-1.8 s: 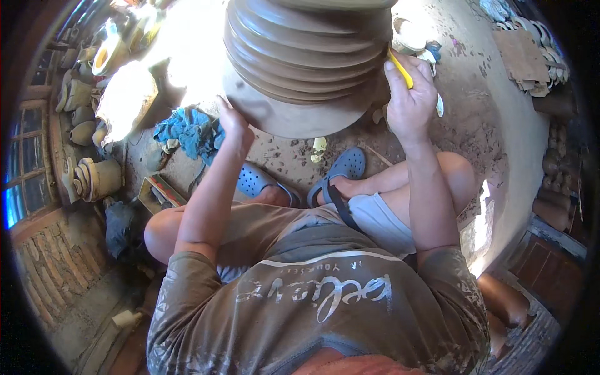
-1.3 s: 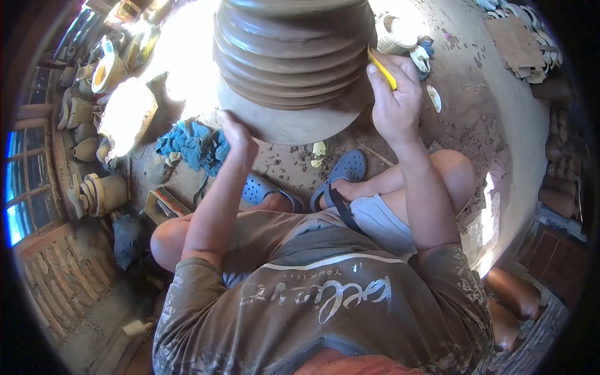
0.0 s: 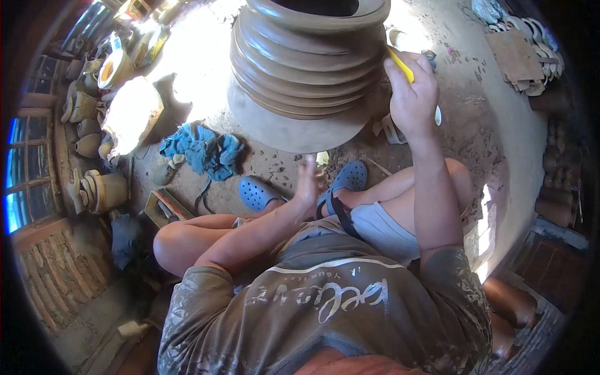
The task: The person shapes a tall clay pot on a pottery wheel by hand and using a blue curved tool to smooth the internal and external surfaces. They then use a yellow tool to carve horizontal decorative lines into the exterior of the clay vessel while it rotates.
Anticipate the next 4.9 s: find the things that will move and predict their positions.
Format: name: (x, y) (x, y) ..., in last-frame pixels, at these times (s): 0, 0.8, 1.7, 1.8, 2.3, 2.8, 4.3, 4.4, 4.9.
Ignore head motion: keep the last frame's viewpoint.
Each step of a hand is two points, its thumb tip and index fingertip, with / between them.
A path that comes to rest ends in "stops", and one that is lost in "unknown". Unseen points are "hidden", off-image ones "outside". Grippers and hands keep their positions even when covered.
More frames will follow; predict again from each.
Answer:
yellow carving tool: (400, 64) (403, 75) (404, 77) (390, 71) (393, 75) (387, 79) (382, 83) (381, 85) (401, 52)
tall ribbed clay pot: (307, 54) (319, 60) (316, 60) (304, 57) (308, 54) (302, 51) (301, 48) (305, 48) (314, 47)
left hand: (307, 153)/(314, 161) (245, 121)/(255, 124) (229, 110)/(251, 108) (240, 130)/(248, 128) (256, 132)/(261, 129) (275, 141)/(285, 143) (297, 144)/(296, 148) (299, 145)/(302, 152) (274, 136)/(284, 142)
right hand: (389, 62)/(390, 52) (389, 71)/(389, 58) (391, 73)/(392, 64) (378, 67)/(379, 57) (381, 71)/(383, 58) (377, 74)/(379, 59) (373, 80)/(374, 65) (374, 84)/(375, 69) (390, 49)/(386, 42)

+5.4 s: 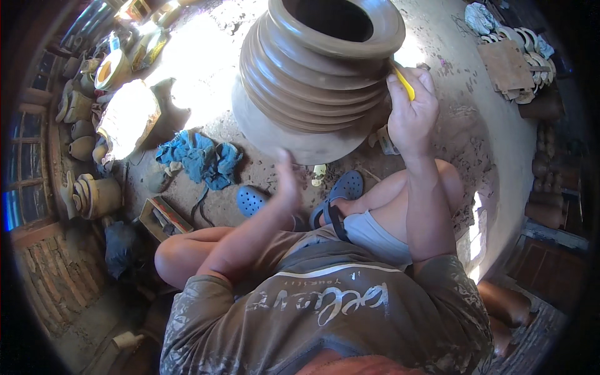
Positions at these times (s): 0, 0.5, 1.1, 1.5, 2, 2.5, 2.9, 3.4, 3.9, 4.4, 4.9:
yellow carving tool: (404, 82) (402, 88) (403, 91) (403, 93) (399, 92) (403, 90) (399, 90) (424, 82) (373, 132) (372, 142) (390, 127)
tall ribbed clay pot: (319, 62) (322, 62) (321, 62) (323, 62) (319, 60) (321, 61) (322, 57) (328, 49) (334, 46) (337, 47) (333, 51)
left hand: (281, 150)/(292, 157) (288, 151)/(298, 154) (235, 120)/(255, 119) (266, 132)/(277, 134) (251, 130)/(265, 131) (256, 134)/(274, 131) (307, 159)/(308, 166) (257, 123)/(238, 118) (263, 118)/(251, 121) (263, 116)/(257, 121) (292, 140)/(276, 147)
right hand: (392, 76)/(391, 68) (390, 84)/(392, 71) (391, 86)/(393, 73) (393, 88)/(395, 77) (390, 87)/(392, 75) (393, 85)/(395, 72) (390, 85)/(392, 72) (414, 77)/(410, 76) (373, 121)/(368, 129) (370, 132)/(367, 134) (396, 123)/(391, 122)

